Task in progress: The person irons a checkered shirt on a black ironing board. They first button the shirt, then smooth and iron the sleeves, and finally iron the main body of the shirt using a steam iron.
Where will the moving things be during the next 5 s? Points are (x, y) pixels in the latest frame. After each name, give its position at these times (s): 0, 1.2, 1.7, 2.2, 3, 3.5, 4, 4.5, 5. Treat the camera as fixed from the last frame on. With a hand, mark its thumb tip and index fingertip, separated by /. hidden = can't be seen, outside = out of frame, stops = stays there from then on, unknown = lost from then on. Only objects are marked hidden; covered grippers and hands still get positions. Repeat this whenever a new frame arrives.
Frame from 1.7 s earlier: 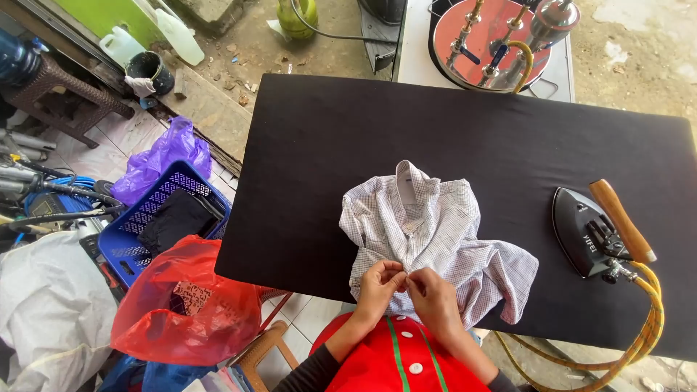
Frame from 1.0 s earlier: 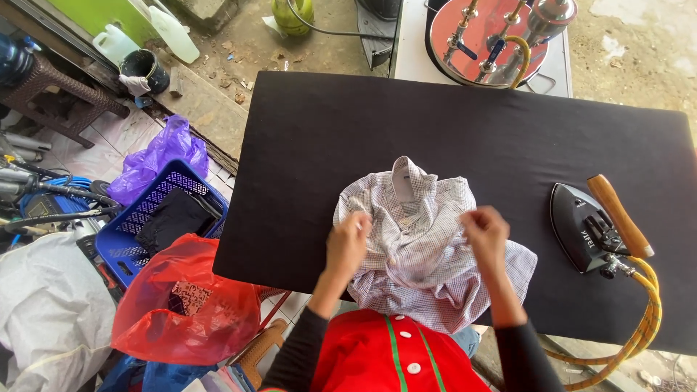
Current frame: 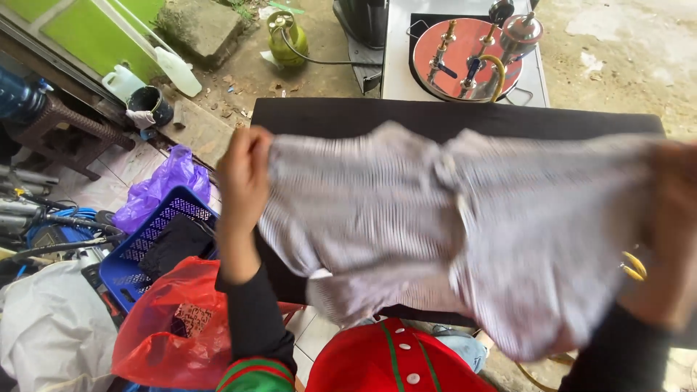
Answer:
checkered shirt: (452, 223) (414, 212) (414, 219) (416, 219) (414, 221) (412, 221) (409, 220) (410, 221) (414, 217)
left hand: (264, 143)/(269, 147) (396, 246)/(400, 239) (400, 242)/(398, 240) (407, 243)/(403, 242) (409, 243)/(408, 239) (410, 243)/(409, 241) (406, 235)/(405, 236) (397, 235)/(395, 237) (333, 193)/(332, 196)

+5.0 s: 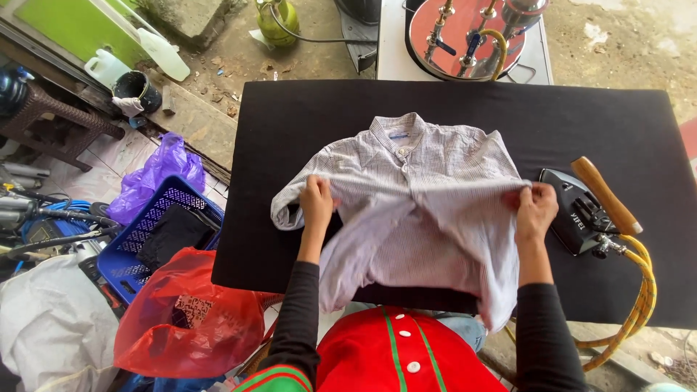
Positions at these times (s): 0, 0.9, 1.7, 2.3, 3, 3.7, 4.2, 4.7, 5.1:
left hand: (327, 184)/(326, 187) (365, 277)/(366, 275) (391, 230)/(389, 228) (392, 230)/(389, 229) (405, 245)/(405, 245) (403, 243)/(404, 243) (404, 248)/(399, 250) (401, 249)/(398, 248) (404, 246)/(399, 243)
right hand: (516, 188)/(522, 184) (480, 248)/(481, 235) (436, 242)/(433, 233) (410, 248)/(414, 240) (408, 240)/(408, 247) (405, 247)/(406, 245) (402, 254)/(405, 252) (402, 254)/(404, 253) (406, 248)/(409, 248)

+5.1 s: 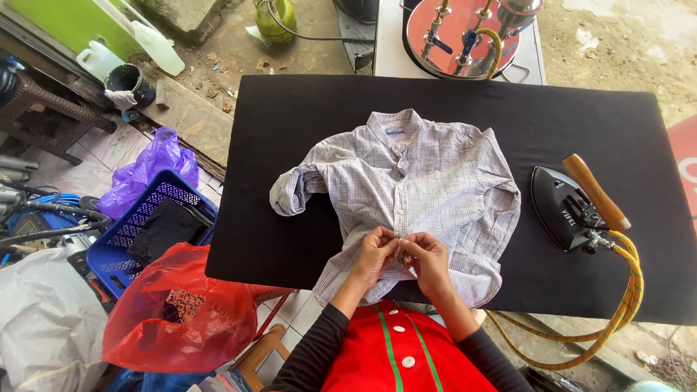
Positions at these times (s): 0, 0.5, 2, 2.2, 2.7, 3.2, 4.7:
left hand: (401, 239)/(396, 236) (343, 199)/(340, 203) (402, 227)/(400, 227) (403, 228)/(401, 228) (403, 231)/(405, 229) (402, 228)/(400, 228) (371, 225)/(374, 217)
right hand: (403, 240)/(406, 240) (487, 198)/(491, 198) (406, 227)/(405, 230) (406, 226)/(405, 230) (405, 236)/(405, 233) (401, 237)/(404, 237) (440, 215)/(443, 212)

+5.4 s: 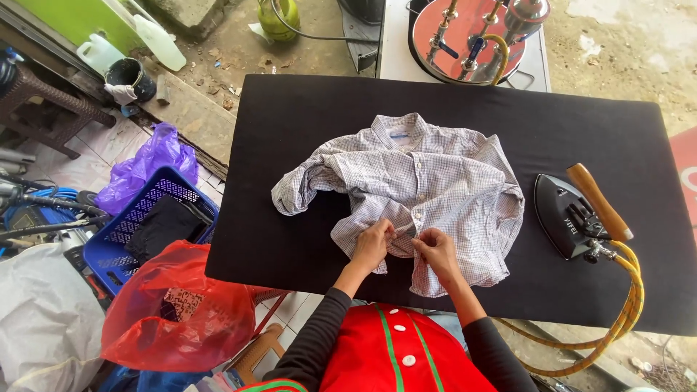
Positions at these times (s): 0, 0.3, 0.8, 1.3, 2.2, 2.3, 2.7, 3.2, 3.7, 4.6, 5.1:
left hand: (392, 233)/(392, 233) (398, 240)/(396, 237) (403, 254)/(399, 252) (406, 253)/(401, 250) (404, 249)/(400, 250) (404, 249)/(400, 250) (405, 251)/(400, 251) (412, 250)/(402, 254) (403, 248)/(398, 253) stops
right hand: (411, 242)/(417, 242) (412, 247)/(414, 248) (424, 249)/(428, 243) (408, 249)/(408, 254) (407, 254)/(403, 255) stops

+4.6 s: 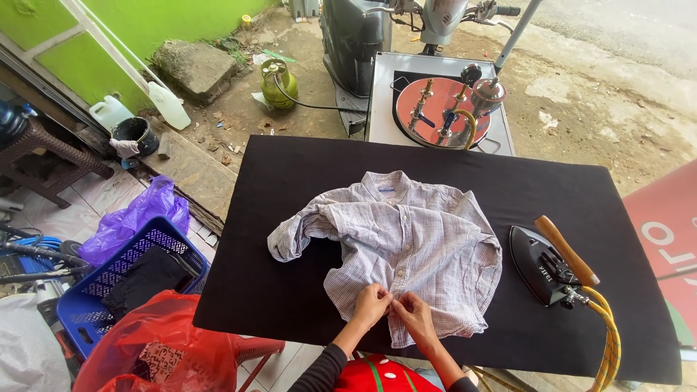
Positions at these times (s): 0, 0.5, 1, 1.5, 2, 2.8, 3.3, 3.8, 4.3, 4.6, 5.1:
checkered shirt: (403, 252) (404, 252) (403, 253) (403, 253) (402, 253) (403, 252) (402, 249) (400, 252) (322, 257) (330, 258) (341, 246)
left hand: (393, 294)/(388, 299) (395, 297)/(389, 299) (394, 297)/(387, 299) (396, 297)/(388, 299) (396, 297)/(387, 300) (392, 298)/(385, 300) (391, 297)/(383, 298) (361, 265)/(354, 256) (191, 293)/(179, 293) (334, 222)/(333, 212) (336, 192)/(327, 187)
right hand: (392, 299)/(398, 309) (393, 301)/(398, 304) (392, 302)/(398, 305) (394, 302)/(398, 305) (392, 303)/(397, 305) (391, 304)/(397, 308) (415, 295)/(413, 295) (472, 279)/(478, 280) (492, 255)/(495, 249) (487, 287)/(498, 287) (534, 297)/(538, 301)

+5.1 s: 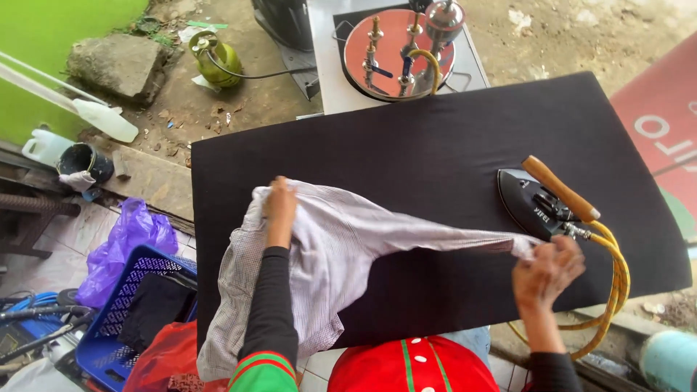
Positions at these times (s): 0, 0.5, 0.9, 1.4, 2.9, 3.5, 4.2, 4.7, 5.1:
checkered shirt: (316, 250) (301, 249) (300, 252) (305, 252) (299, 255) stops
black steam iron with wooden handle: (541, 204) (541, 204) (541, 204) (541, 204) (541, 204) (539, 204) (594, 221) (424, 242) (377, 219)
left hand: (299, 187)/(287, 184) (354, 240)/(349, 217) (350, 262)/(345, 235) (334, 265)/(347, 239) (359, 211)/(346, 191) (358, 210)/(345, 188) (358, 208)/(344, 187) (351, 208)/(341, 189) (321, 203)/(315, 183)
right hand: (529, 253)/(534, 257) (543, 250)/(545, 237) (517, 234)/(521, 229) (568, 293)/(563, 271) (453, 245)/(470, 223) (549, 190)/(547, 184) (610, 213)/(609, 211) (426, 238)/(426, 229) (368, 208)/(372, 204)

